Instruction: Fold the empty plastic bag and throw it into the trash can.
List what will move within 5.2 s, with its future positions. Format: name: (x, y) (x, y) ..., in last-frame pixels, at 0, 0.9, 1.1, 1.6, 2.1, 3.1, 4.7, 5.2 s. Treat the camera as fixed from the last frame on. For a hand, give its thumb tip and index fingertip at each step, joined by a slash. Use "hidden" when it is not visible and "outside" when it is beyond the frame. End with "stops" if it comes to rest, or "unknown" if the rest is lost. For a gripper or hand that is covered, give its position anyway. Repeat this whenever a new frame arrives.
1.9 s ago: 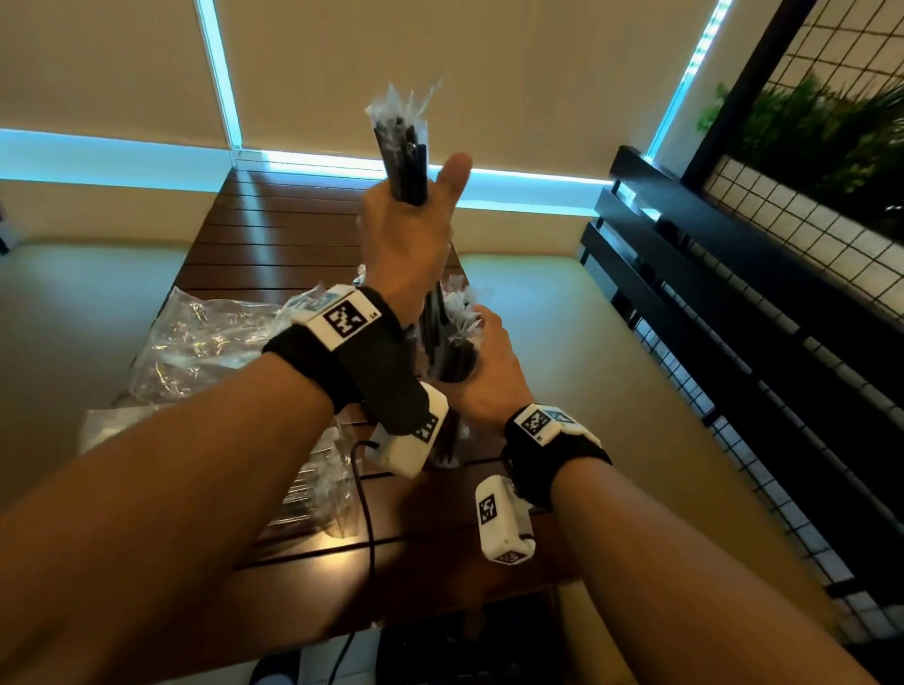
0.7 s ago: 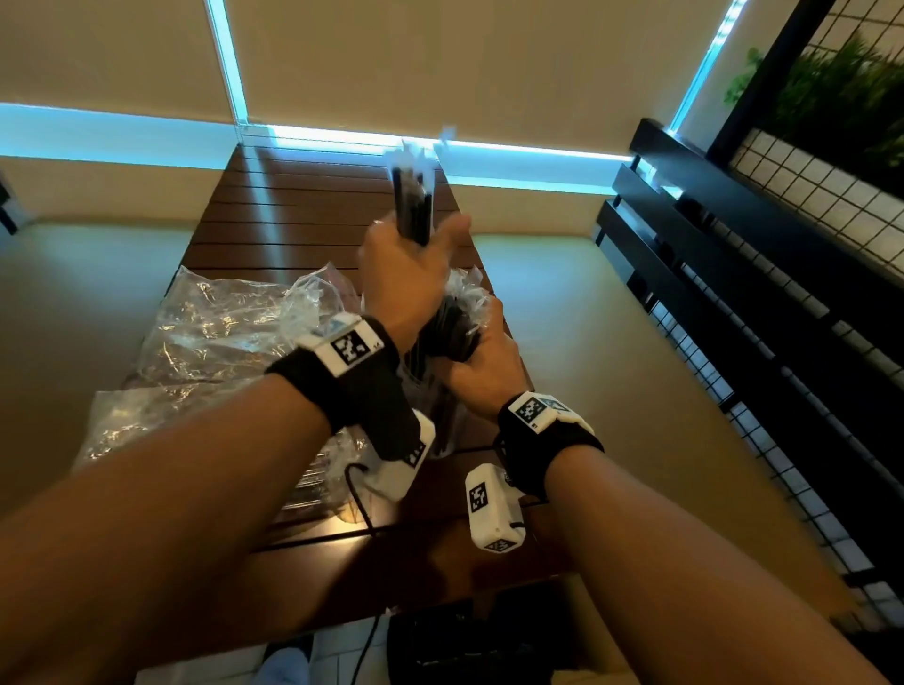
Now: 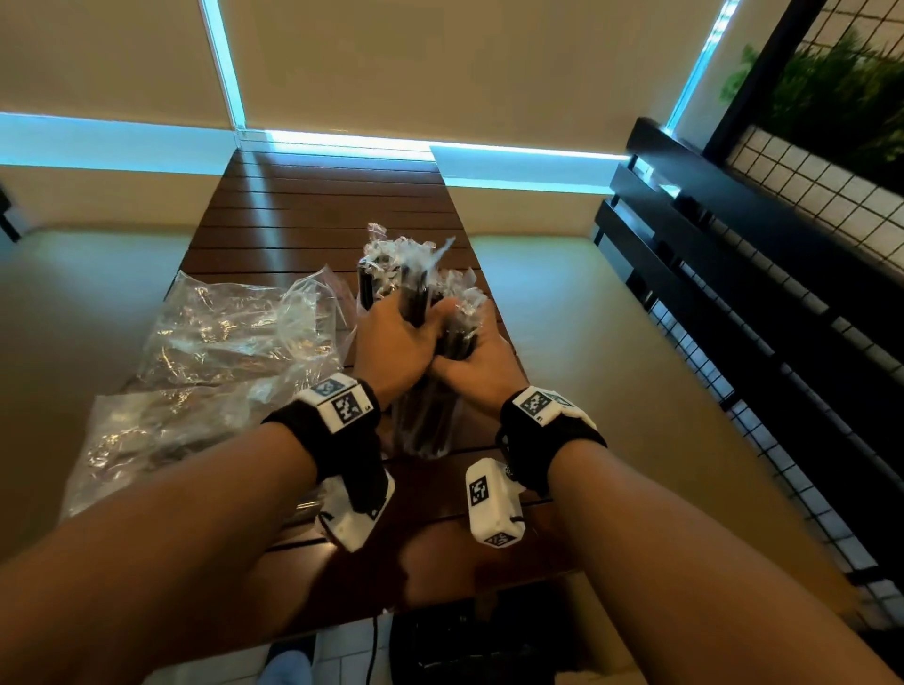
clear plastic bag: (177, 431) (177, 431) (177, 431) (177, 431) (177, 431) (177, 431) (199, 479) (206, 478)
bundle of wrapped black straws: (417, 332) (398, 250) (408, 242) (404, 249) (421, 283) (402, 338) hidden hidden
left hand: (457, 293)/(432, 327) (443, 210)/(433, 227) (455, 214)/(443, 222) (453, 202)/(440, 227) (451, 273)/(452, 261) (422, 370)/(406, 362) (215, 511)/(210, 398) (216, 515)/(212, 402)
right hand: (422, 355)/(456, 301) (374, 333)/(419, 302) (378, 323)/(402, 314) (413, 254)/(423, 276) (428, 299)/(458, 251) (412, 297)/(424, 255) unknown

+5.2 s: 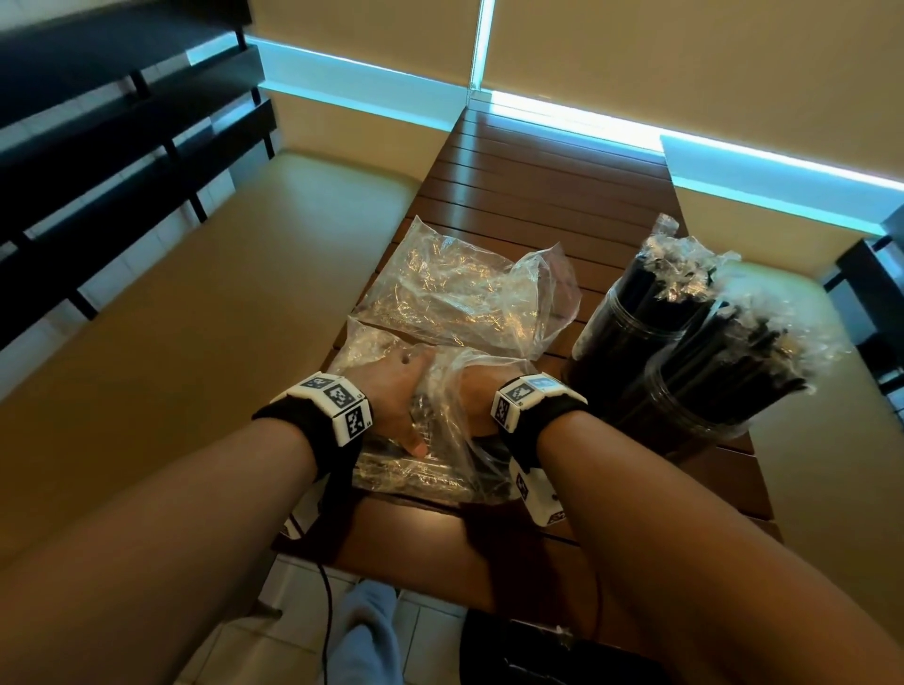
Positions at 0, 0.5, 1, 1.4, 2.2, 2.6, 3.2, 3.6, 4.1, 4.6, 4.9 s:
clear plastic bag: (431, 424) (444, 420) (459, 439) (469, 409) stops
bundle of wrapped black straws: hidden (466, 381) (647, 221) (670, 105) outside (784, 215) (768, 279) (756, 344) (756, 353) hidden hidden
clear cup of black straws: (706, 388) (706, 388) (706, 388) (706, 388) (706, 388) (706, 388) (706, 388) (706, 388) (706, 388) (721, 450) (706, 438)
left hand: (423, 459)/(434, 350) (420, 446)/(420, 348) (492, 382)/(472, 297) (880, 75)/(781, 123) outside (902, 189)/(816, 232) (864, 277)/(792, 306) (862, 357)/(775, 324) (829, 325)/(787, 324) (750, 386)/(720, 377) (734, 437)/(694, 390)

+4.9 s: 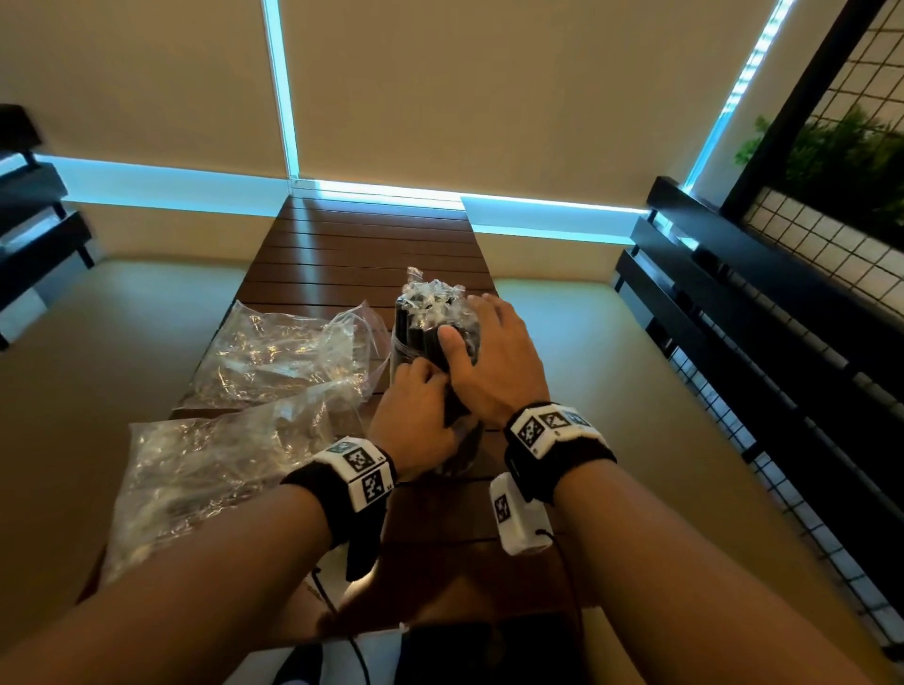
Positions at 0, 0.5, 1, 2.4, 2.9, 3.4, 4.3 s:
clear plastic bag: (219, 459) (219, 459) (219, 459) (235, 483) (237, 481) (259, 482) (208, 471)
bundle of wrapped black straws: hidden hidden hidden hidden hidden (275, 463) (291, 276)
clear cup of black straws: (456, 424) (452, 414) (457, 459) (429, 420) stops
left hand: (475, 417)/(457, 391) (487, 424)/(440, 334) (487, 403)/(484, 377) (215, 541)/(227, 425) (218, 545)/(225, 426) (217, 542)/(224, 429) (329, 293)/(338, 283)
right hand: (446, 329)/(464, 302) (450, 360)/(478, 323) (445, 356)/(441, 353) (278, 493)/(288, 482) (281, 501)/(278, 490) (287, 469)/(291, 456) (328, 331)/(353, 309)

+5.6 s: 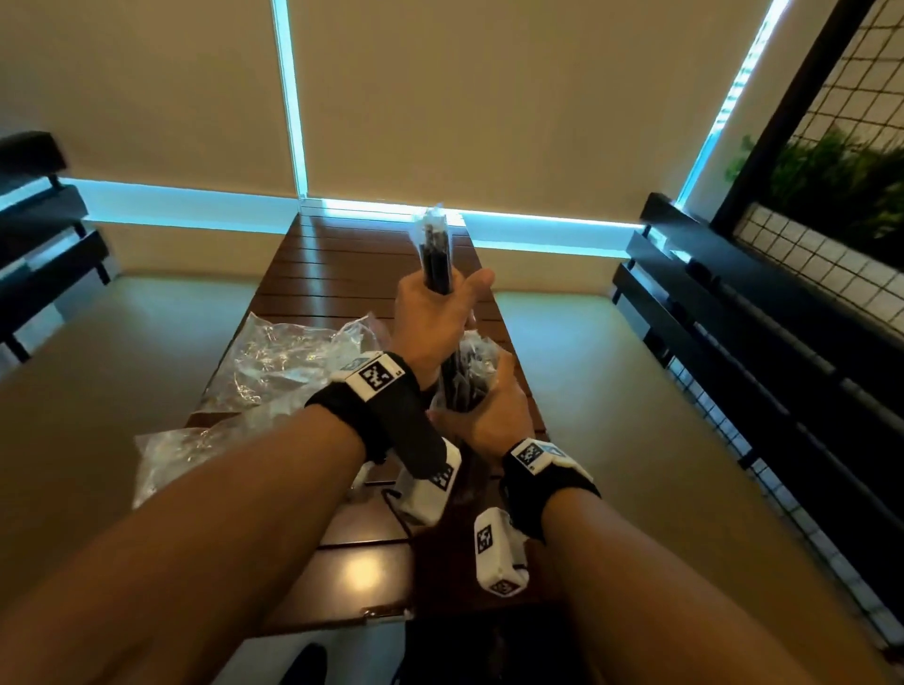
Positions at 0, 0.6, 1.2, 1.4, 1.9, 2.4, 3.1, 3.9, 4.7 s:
clear plastic bag: (212, 445) (212, 445) (212, 445) (212, 445) (212, 445) (262, 471) (226, 477) (240, 481) (243, 474)
bundle of wrapped black straws: (442, 304) (467, 351) hidden hidden hidden hidden hidden hidden hidden
clear cup of black straws: (463, 417) (458, 443) (460, 449) (459, 452) (442, 419) stops
left hand: (489, 273)/(464, 308) (510, 349)/(467, 291) (505, 366)/(494, 313) (500, 403)/(487, 341) (373, 330)/(372, 340) (229, 534)/(216, 420) (231, 546)/(210, 437) (232, 551)/(213, 437) (227, 537)/(208, 431)
right hand: (426, 412)/(481, 347) (441, 413)/(487, 362) (441, 409)/(488, 350) (448, 408)/(483, 352) (427, 335)/(434, 316) (363, 439)/(354, 429) (312, 483)/(308, 485) (284, 509)/(285, 503) (294, 466)/(295, 453)

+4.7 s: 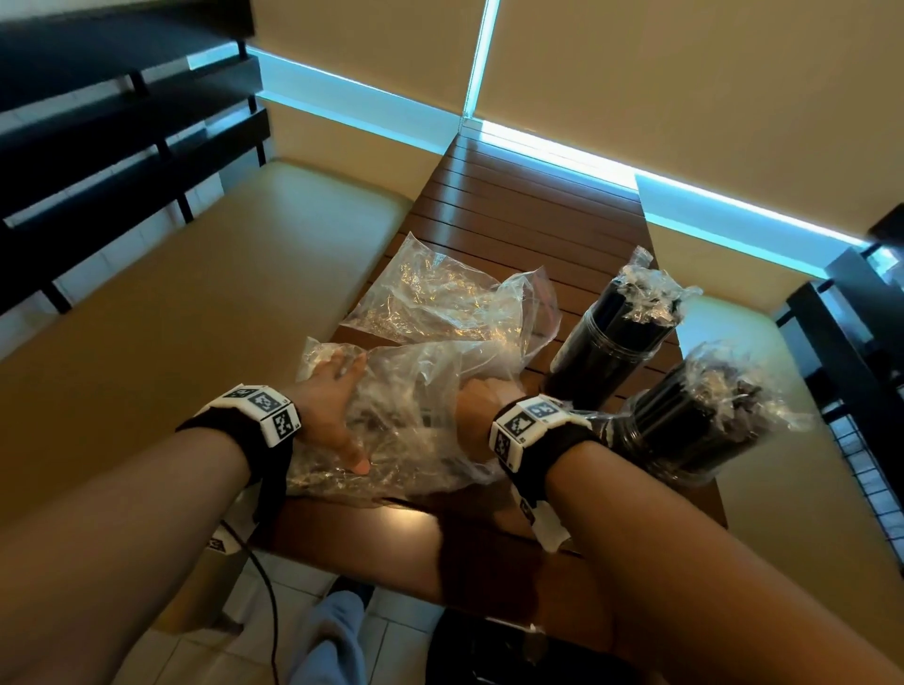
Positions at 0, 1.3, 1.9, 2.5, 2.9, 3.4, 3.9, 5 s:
clear plastic bag: (403, 417) (420, 390) (420, 390) (420, 390) (420, 390) (420, 390) (420, 390) (446, 428)
bundle of wrapped black straws: (438, 412) outside outside (736, 259) (707, 289) (701, 362) hidden hidden
clear cup of black straws: (685, 421) (685, 421) (685, 421) (691, 460) (681, 434) (655, 462) (641, 461) (667, 416)
right hand: (447, 422)/(445, 405) (659, 269)/(710, 241) (734, 325)/(722, 283) (660, 452)/(762, 384) (640, 417)/(700, 391) (642, 426)/(696, 396) (642, 427)/(690, 398) (538, 404)/(521, 392)

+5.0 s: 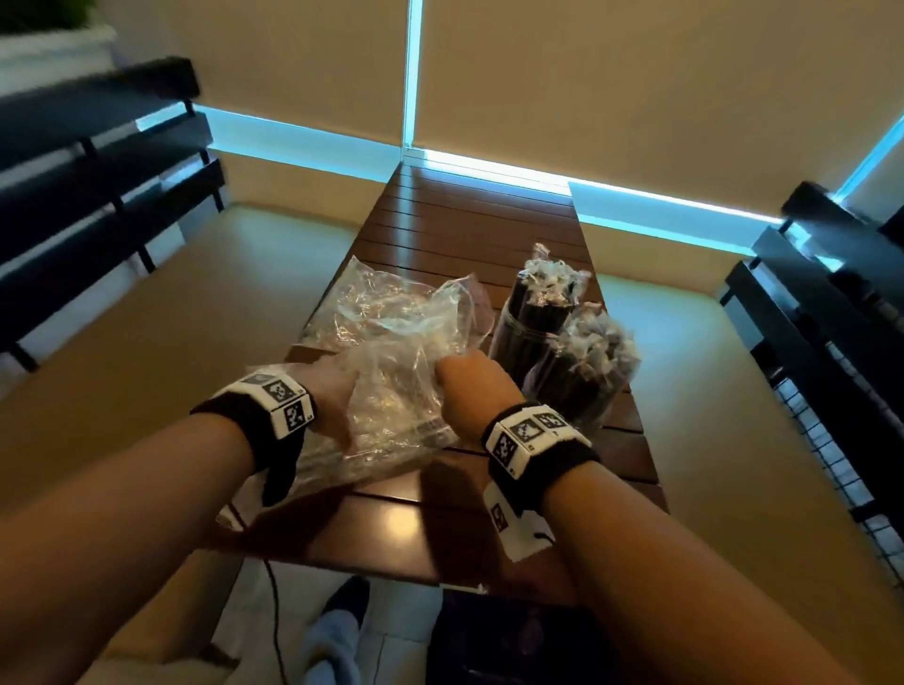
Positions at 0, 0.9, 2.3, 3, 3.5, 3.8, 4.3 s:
clear plastic bag: (374, 417) (337, 421) (368, 401) (344, 453) stops
bundle of wrapped black straws: hidden hidden (414, 291) (395, 213) (472, 158) (521, 172) (522, 271)
clear cup of black straws: (576, 379) (576, 379) (576, 379) (576, 379) (576, 379) (576, 379) (562, 393)
left hand: (350, 447)/(356, 370) (309, 489)/(327, 399) (328, 479)/(315, 391) (434, 150)/(433, 204) (575, 40)/(498, 129) (605, 80)/(556, 153) (561, 192)/(536, 245)
right hand: (453, 385)/(441, 379) (375, 462)/(370, 449) (438, 295)/(450, 303) (402, 267)/(413, 269) (428, 317)/(462, 327) (485, 317)/(526, 268) (526, 397)/(612, 338)

